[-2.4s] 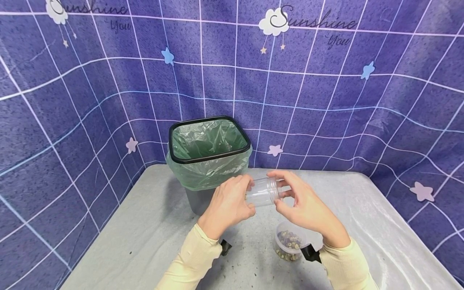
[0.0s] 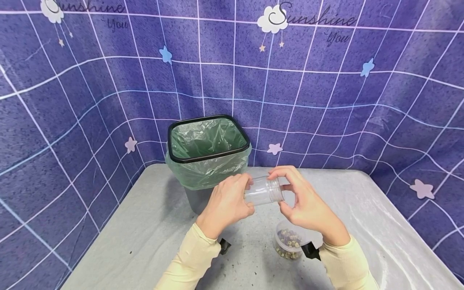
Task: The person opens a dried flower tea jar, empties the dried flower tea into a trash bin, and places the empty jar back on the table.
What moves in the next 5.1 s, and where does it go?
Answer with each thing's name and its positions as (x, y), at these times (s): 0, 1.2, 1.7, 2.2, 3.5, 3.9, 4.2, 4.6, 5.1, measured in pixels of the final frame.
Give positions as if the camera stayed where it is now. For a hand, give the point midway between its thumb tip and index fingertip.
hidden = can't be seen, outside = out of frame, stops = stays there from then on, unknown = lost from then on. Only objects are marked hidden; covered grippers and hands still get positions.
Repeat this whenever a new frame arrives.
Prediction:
tall clear plastic jar: (260, 192) (247, 181) (240, 176) (232, 173) (212, 164) (210, 164) (209, 163) (206, 163) (202, 162)
clear round jar lid: (279, 189) (279, 194) (261, 214) (251, 230) (248, 245) stops
left hand: (244, 196) (232, 187) (226, 182) (219, 178) (201, 171) (200, 170) (199, 170) (196, 170) (191, 169)
right hand: (271, 191) (271, 195) (254, 216) (246, 232) (245, 251) (245, 250) (245, 250) (241, 242) (239, 218)

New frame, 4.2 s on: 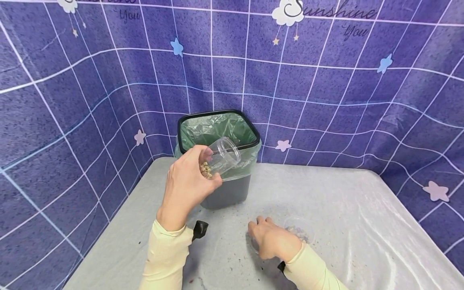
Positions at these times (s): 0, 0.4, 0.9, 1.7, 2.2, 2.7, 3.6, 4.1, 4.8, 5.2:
tall clear plastic jar: (220, 159) (216, 158) (212, 157) (204, 154) (198, 152) (194, 152) (182, 148) (183, 135) (194, 119) (196, 113)
left hand: (210, 165) (206, 165) (202, 164) (195, 162) (189, 161) (186, 161) (176, 159) (179, 145) (181, 128) (181, 121)
right hand: (252, 246) (249, 238) (248, 214) (248, 162) (236, 149) (233, 153) stops

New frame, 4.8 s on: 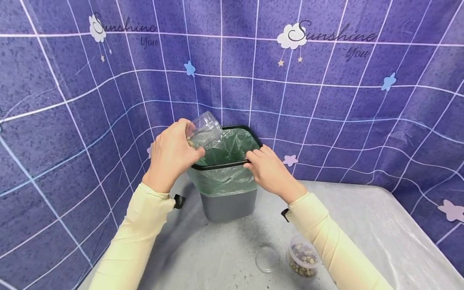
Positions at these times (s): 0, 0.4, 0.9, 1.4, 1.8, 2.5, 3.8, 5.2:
tall clear plastic jar: (204, 132) (205, 127) (206, 128) (206, 126) (207, 128) (206, 128) (210, 131) (212, 140)
left hand: (192, 141) (192, 134) (190, 134) (188, 128) (190, 127) (189, 126) (196, 121) (206, 129)

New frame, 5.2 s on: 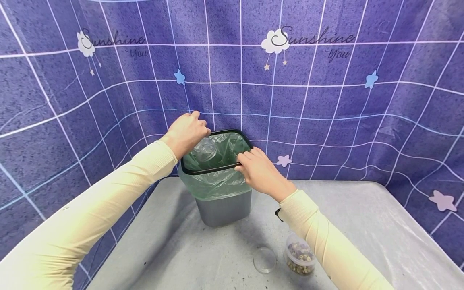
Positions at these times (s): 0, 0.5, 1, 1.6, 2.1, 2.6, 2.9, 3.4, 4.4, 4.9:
tall clear plastic jar: (203, 145) (202, 143) (199, 140) (202, 133) (201, 128) (208, 136) (214, 144) (216, 155) (225, 200) (229, 218)
left hand: (197, 134) (190, 134) (182, 140) (186, 142) (191, 140) (202, 147) (212, 152) (216, 163) (229, 207) (232, 223)
right hand: (234, 168) (234, 168) (234, 168) (234, 168) (233, 168) (231, 167) (232, 166) (242, 163) (267, 177) (280, 183)

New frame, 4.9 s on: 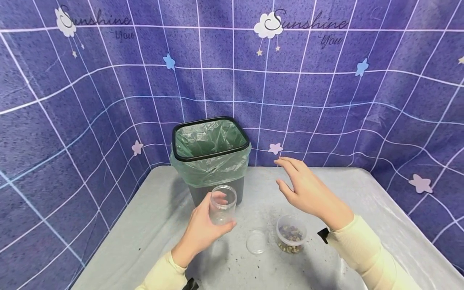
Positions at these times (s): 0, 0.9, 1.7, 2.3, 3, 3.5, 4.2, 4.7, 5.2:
tall clear plastic jar: (223, 205) (226, 223) (226, 228) stops
left hand: (226, 210) (228, 227) (229, 232) (229, 232) (225, 226) (229, 215) (278, 226) (285, 230) (285, 233)
right hand: (272, 171) (293, 185) (301, 191) (302, 193) (303, 194) (308, 197) (318, 203) (319, 212) (315, 218)

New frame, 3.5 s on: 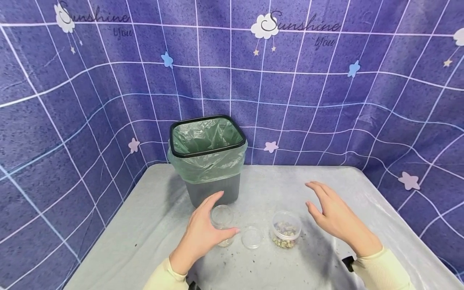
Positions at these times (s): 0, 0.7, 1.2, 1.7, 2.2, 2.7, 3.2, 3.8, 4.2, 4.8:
short clear tub of dried flowers: (285, 230) (285, 230) (285, 230) (286, 229) (286, 228) (288, 225) (291, 219) (290, 208) (286, 203) (282, 201)
left hand: (225, 211) (273, 220) (279, 225) (280, 229) (280, 230) (280, 229) (283, 223) (283, 210) (279, 206) (276, 202)
right hand: (302, 192) (311, 198) (312, 207) (309, 213) (307, 215) (306, 213) (306, 203) (298, 192) (290, 188) (281, 186)

